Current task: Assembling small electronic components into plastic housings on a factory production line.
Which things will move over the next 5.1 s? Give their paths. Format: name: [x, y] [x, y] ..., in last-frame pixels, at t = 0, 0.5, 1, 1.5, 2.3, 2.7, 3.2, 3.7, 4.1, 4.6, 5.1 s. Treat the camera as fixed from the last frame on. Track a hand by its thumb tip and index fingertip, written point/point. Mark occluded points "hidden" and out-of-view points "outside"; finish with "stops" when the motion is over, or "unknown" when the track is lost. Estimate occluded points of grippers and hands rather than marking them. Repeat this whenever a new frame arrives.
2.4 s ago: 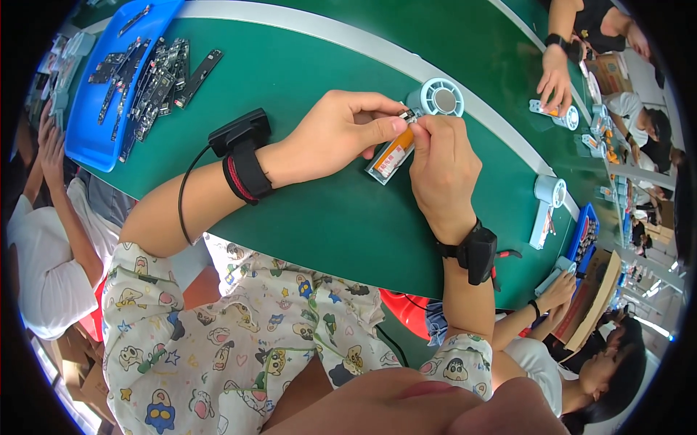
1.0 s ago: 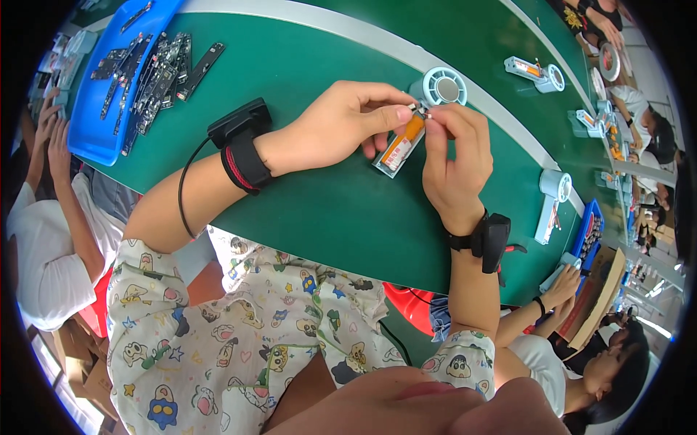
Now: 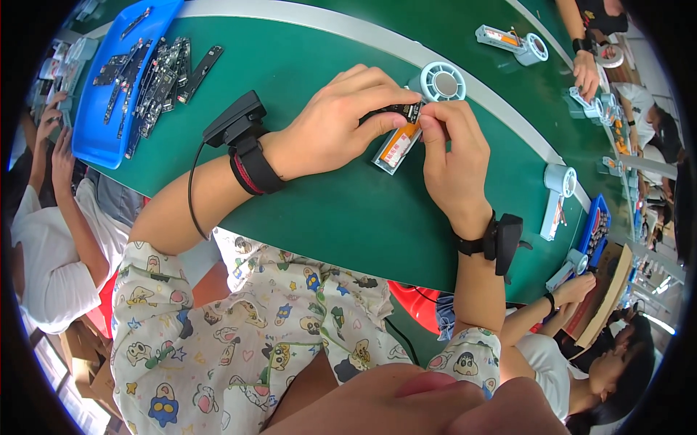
black circuit board strip: [394, 112] [408, 118] [413, 123] [394, 114] [383, 112] [383, 116] [380, 117] [388, 118] [380, 107] [383, 114] [403, 109]
left hand: [396, 121]/[416, 98] [394, 127]/[411, 104] [398, 129]/[420, 106] [388, 126]/[407, 106] [384, 124]/[406, 105] [382, 128]/[405, 107] [380, 127]/[403, 106] [382, 130]/[407, 109] [382, 128]/[408, 107] [388, 129]/[409, 104] [407, 116]/[415, 107]
right hand: [424, 117]/[427, 111] [416, 126]/[416, 123] [438, 113]/[436, 101] [415, 119]/[418, 108] [414, 121]/[411, 111] [413, 125]/[415, 116] [413, 124]/[418, 110] [413, 125]/[419, 114] [414, 125]/[421, 114] [411, 125]/[421, 112] [425, 121]/[428, 111]

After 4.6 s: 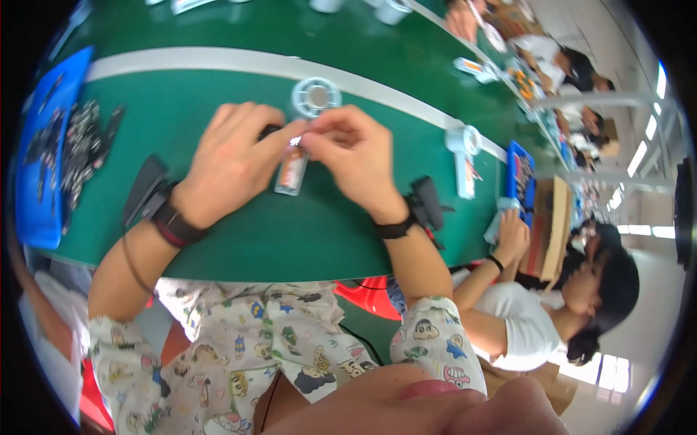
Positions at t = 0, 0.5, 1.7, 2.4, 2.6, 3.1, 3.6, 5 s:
light blue handheld fan housing: [303, 135] [269, 141] [218, 171] [283, 153] [287, 144] [211, 166] [162, 145] outside
black circuit board strip: [279, 134] [255, 132] [213, 202] [277, 183] [282, 176] [215, 208] hidden outside
light blue handheld fan housing: [477, 71] [477, 71] [477, 71] [477, 71] [477, 71] [477, 71] [477, 71] [330, 111]
left hand: [286, 147]/[301, 119] [302, 130]/[308, 119] [302, 135]/[305, 129] [308, 143]/[308, 132] [312, 142]/[309, 130] [324, 165]/[319, 139] [327, 151]/[325, 106] [300, 126]/[302, 98]
right hand: [307, 137]/[314, 123] [320, 130]/[321, 120] [325, 150]/[324, 132] [329, 140]/[330, 131] [328, 137]/[330, 135] [336, 120]/[336, 122] [318, 107]/[329, 107] [314, 161]/[322, 135]

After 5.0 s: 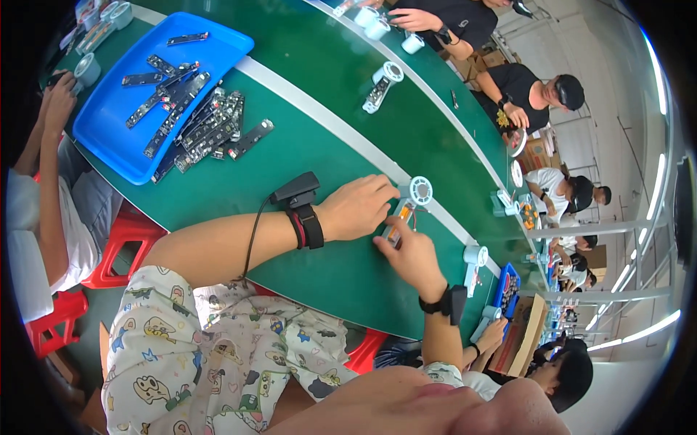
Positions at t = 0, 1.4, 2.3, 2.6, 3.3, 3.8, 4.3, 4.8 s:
light blue handheld fan housing: [407, 211] [399, 221] [415, 207] [437, 200] [412, 211] [423, 208] [416, 210] [416, 210]
black circuit board strip: hidden [195, 136] [454, 198] [432, 213] [395, 191] [406, 202] [402, 207] [406, 209]
left hand: [386, 213]/[395, 195] [389, 236]/[405, 214] [411, 208]/[421, 183] [422, 214]/[446, 202] [395, 199]/[406, 183] [407, 214]/[415, 192] [403, 216]/[415, 195] [405, 221]/[417, 200]
right hand: [380, 238]/[390, 223] [201, 161]/[194, 150] [459, 216]/[467, 217] [440, 217]/[449, 210] [397, 225]/[399, 218] [414, 212]/[419, 209] [339, 411]/[314, 403] [357, 390]/[332, 381]

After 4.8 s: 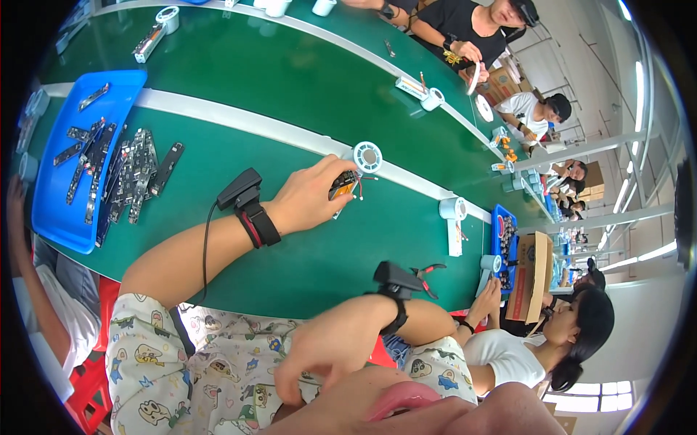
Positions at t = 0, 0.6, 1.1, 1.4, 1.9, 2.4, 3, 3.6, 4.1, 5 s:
black circuit board strip: [342, 182] [324, 163] [340, 164] [330, 160] [337, 166] [346, 170] [345, 169] [341, 179] [337, 176] [329, 172]
left hand: [345, 195]/[351, 168] [337, 170]/[333, 139] [342, 175]/[342, 157] [334, 173]/[334, 159] [339, 172]/[340, 164] [344, 171]/[345, 170] [344, 171]/[344, 166] [339, 179]/[336, 184] [339, 180]/[335, 185] [340, 179]/[348, 160]
right hand: [328, 397]/[299, 391] [345, 185]/[351, 173] [347, 181]/[349, 169] [338, 183]/[341, 177] [345, 181]/[349, 175] [350, 178]/[354, 176] [347, 179]/[352, 175] [340, 182]/[345, 176] [342, 183]/[343, 177] [365, 181]/[375, 160]

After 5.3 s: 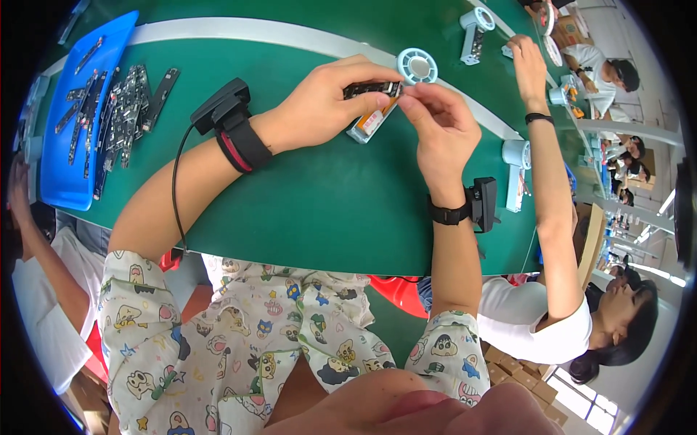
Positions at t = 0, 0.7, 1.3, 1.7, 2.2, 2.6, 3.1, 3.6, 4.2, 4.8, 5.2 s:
black circuit board strip: [372, 89] [365, 101] [362, 105] [372, 104] [373, 101] [372, 103] [373, 107] [371, 105] [369, 99] [365, 97] [387, 89]
left hand: [381, 101]/[394, 81] [372, 113]/[386, 92] [370, 118]/[387, 97] [374, 114]/[389, 95] [376, 113]/[394, 92] [374, 113]/[391, 93] [378, 118]/[394, 98] [374, 114]/[392, 91] [375, 108]/[389, 85] [372, 106]/[388, 87] [388, 100]/[398, 82]
right hand: [401, 102]/[412, 84] [394, 107]/[403, 100] [390, 117]/[393, 118] [396, 113]/[399, 114] [399, 108]/[405, 118] [397, 109]/[410, 122] [397, 111]/[421, 124] [397, 108]/[415, 133] [423, 106]/[444, 120] [399, 114]/[403, 104] [412, 100]/[417, 97]

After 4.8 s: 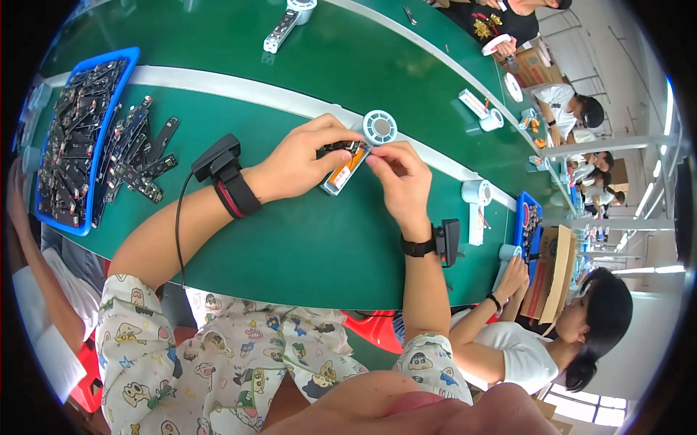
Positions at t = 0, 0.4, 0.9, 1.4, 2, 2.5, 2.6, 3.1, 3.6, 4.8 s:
light blue handheld fan housing: [358, 150] [370, 146] [355, 147] [356, 149] [359, 150] [373, 155] [363, 147] [363, 162] stops
black circuit board strip: [340, 148] [358, 140] [344, 146] [339, 151] [345, 147] [365, 157] [353, 153] [350, 153] [354, 152] [337, 180]
left hand: [346, 156]/[359, 138] [360, 150]/[368, 133] [346, 158]/[361, 143] [339, 169]/[361, 154] [337, 166]/[363, 153] [353, 170]/[373, 153] [356, 170]/[371, 152] [361, 159]/[365, 150] [361, 155]/[359, 155] [351, 160]/[352, 161]
right hand: [369, 161]/[373, 152] [381, 148]/[386, 145] [369, 154]/[369, 144] [363, 159]/[370, 152] [359, 164]/[367, 152] [381, 158]/[388, 154] [377, 155]/[378, 146] [364, 160]/[369, 151] [369, 158]/[373, 151] [374, 166]/[381, 157]

